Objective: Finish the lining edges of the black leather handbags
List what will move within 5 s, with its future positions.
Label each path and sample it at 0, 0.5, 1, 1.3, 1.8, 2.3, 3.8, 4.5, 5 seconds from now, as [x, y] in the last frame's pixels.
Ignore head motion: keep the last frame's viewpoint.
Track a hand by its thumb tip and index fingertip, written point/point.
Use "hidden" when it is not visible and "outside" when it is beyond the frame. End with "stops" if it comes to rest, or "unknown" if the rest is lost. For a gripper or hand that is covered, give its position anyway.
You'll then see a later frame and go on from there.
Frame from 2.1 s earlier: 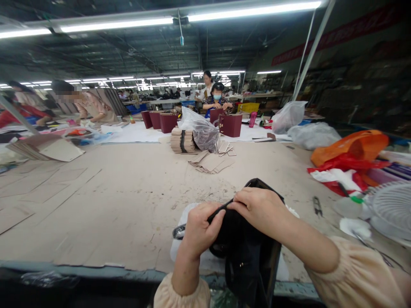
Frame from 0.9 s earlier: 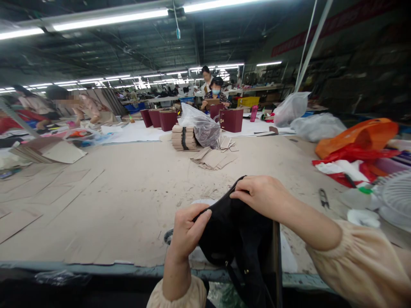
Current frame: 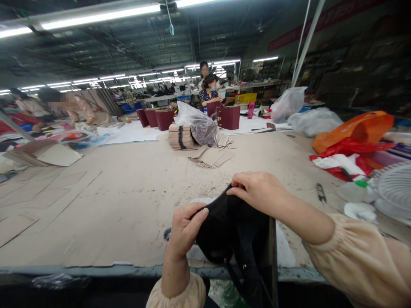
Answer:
black leather handbag: [238, 240] [238, 240] [228, 232] [234, 238] [238, 230] stops
left hand: [207, 210]/[211, 212] [207, 210]/[212, 212] [197, 205]/[202, 206] [217, 193]/[216, 200] [220, 192]/[217, 201] [219, 192]/[218, 200] [232, 187]/[228, 197] stops
right hand: [230, 190]/[236, 189] [231, 190]/[226, 181] [222, 188]/[227, 189] [225, 186]/[229, 186] [242, 184]/[242, 180] [241, 181]/[240, 180] [248, 180]/[247, 181] stops

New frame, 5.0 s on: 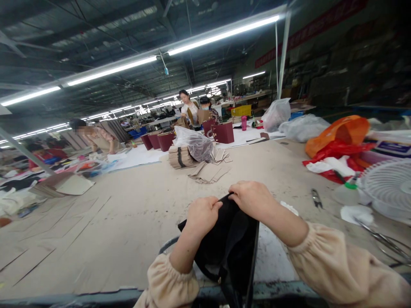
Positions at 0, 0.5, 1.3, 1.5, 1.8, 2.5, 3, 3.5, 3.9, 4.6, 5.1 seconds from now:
black leather handbag: [229, 243] [225, 238] [229, 254] [228, 256] [230, 249] [234, 257] [229, 252] [227, 249] [222, 251] [226, 245] [225, 240]
left hand: [219, 203]/[217, 211] [205, 203]/[209, 214] [223, 222]/[213, 226] [229, 207]/[226, 207] [226, 203]/[222, 207] [195, 228]/[194, 240] [215, 227]/[212, 219] [237, 226]/[227, 223] [228, 221]/[223, 224] [226, 209]/[222, 213] [227, 207]/[222, 211]
right hand: [232, 196]/[234, 196] [232, 192]/[234, 194] [231, 198]/[231, 197] [235, 200]/[229, 185] [255, 266]/[264, 220] [283, 248]/[269, 215] [253, 228]/[249, 207] [253, 221]/[246, 211] [254, 221]/[248, 216] [253, 218]/[248, 217] [251, 220]/[249, 205]

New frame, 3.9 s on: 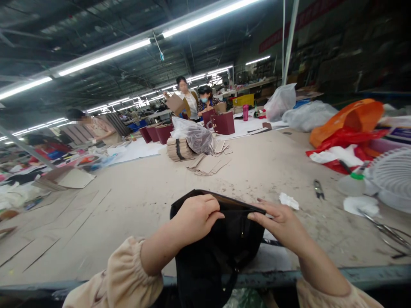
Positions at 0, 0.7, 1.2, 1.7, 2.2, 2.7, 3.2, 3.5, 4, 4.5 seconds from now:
black leather handbag: [215, 243] [220, 238] [220, 233] [219, 228] [220, 224] [219, 226] [219, 226] [215, 224] [227, 223] [227, 223]
left hand: [222, 214]/[217, 216] [221, 201]/[217, 205] [222, 199]/[217, 203] [221, 197]/[215, 202] [222, 196]/[217, 200] [222, 194]/[217, 200] [222, 195]/[217, 200] [213, 199]/[208, 200] [223, 192]/[219, 195] [223, 190]/[218, 194]
right hand: [250, 213]/[244, 208] [249, 210]/[244, 209] [247, 212]/[245, 197] [237, 203]/[235, 201] [238, 201]/[237, 202] [238, 200]/[237, 204] [233, 200]/[234, 200] [233, 198]/[236, 203] [248, 196]/[252, 202] [247, 197]/[252, 202]

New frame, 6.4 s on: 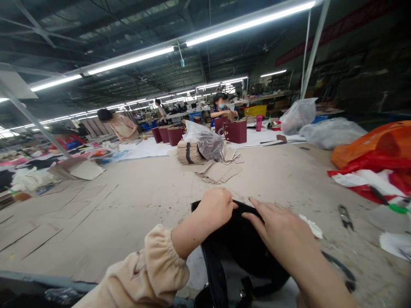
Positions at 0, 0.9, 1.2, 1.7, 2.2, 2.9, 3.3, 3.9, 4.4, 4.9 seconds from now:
black leather handbag: [240, 248] [239, 246] [240, 246] [235, 251] [251, 272] [262, 293] [261, 293] [260, 294] [265, 298] [260, 307]
left hand: [236, 204]/[231, 208] [229, 201]/[221, 205] [229, 201]/[221, 205] [226, 203]/[220, 208] [235, 219]/[231, 217] [250, 222]/[244, 225] [250, 221]/[245, 225] [250, 221]/[246, 225] [244, 234]/[240, 203] [229, 239]/[232, 209]
right hand: [250, 216]/[253, 206] [248, 210]/[255, 219] [247, 212]/[253, 219] [238, 207]/[240, 209] [258, 222]/[267, 235] [267, 235]/[267, 227] [266, 228]/[271, 237] [265, 224]/[272, 236] [263, 227]/[267, 237] [261, 228]/[264, 236]

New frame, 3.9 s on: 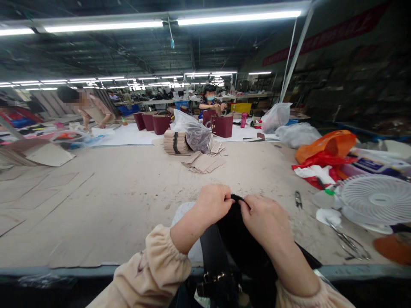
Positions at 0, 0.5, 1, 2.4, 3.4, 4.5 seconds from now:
left hand: [232, 200]/[229, 203] [227, 210]/[225, 187] [215, 214]/[219, 192] [214, 210]/[218, 201] [225, 210]/[216, 202] [220, 199]/[218, 202]
right hand: [244, 202]/[247, 211] [242, 204]/[244, 211] [240, 204]/[242, 211] [230, 203]/[238, 215] [232, 202]/[240, 212] [232, 199]/[237, 208]

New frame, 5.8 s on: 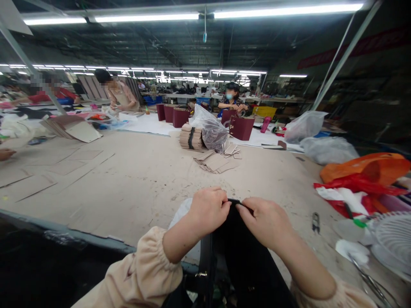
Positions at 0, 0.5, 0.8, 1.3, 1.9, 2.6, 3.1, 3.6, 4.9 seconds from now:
black leather handbag: [243, 260] [244, 259] [245, 259] [239, 252] [233, 241] [234, 251] [235, 249] [231, 247] [230, 249]
left hand: [229, 202]/[226, 206] [230, 202]/[227, 207] [230, 202]/[227, 207] [226, 206]/[222, 193] [211, 206]/[212, 191] [206, 202]/[213, 195] [210, 205]/[217, 198] [207, 208]/[213, 198] [207, 210]/[210, 204]
right hand: [242, 205]/[246, 216] [241, 205]/[234, 201] [241, 204]/[235, 203] [241, 201]/[236, 204] [237, 201]/[234, 205] [232, 217]/[233, 204] [239, 210]/[247, 222] [228, 209]/[225, 192] [216, 199]/[212, 201]

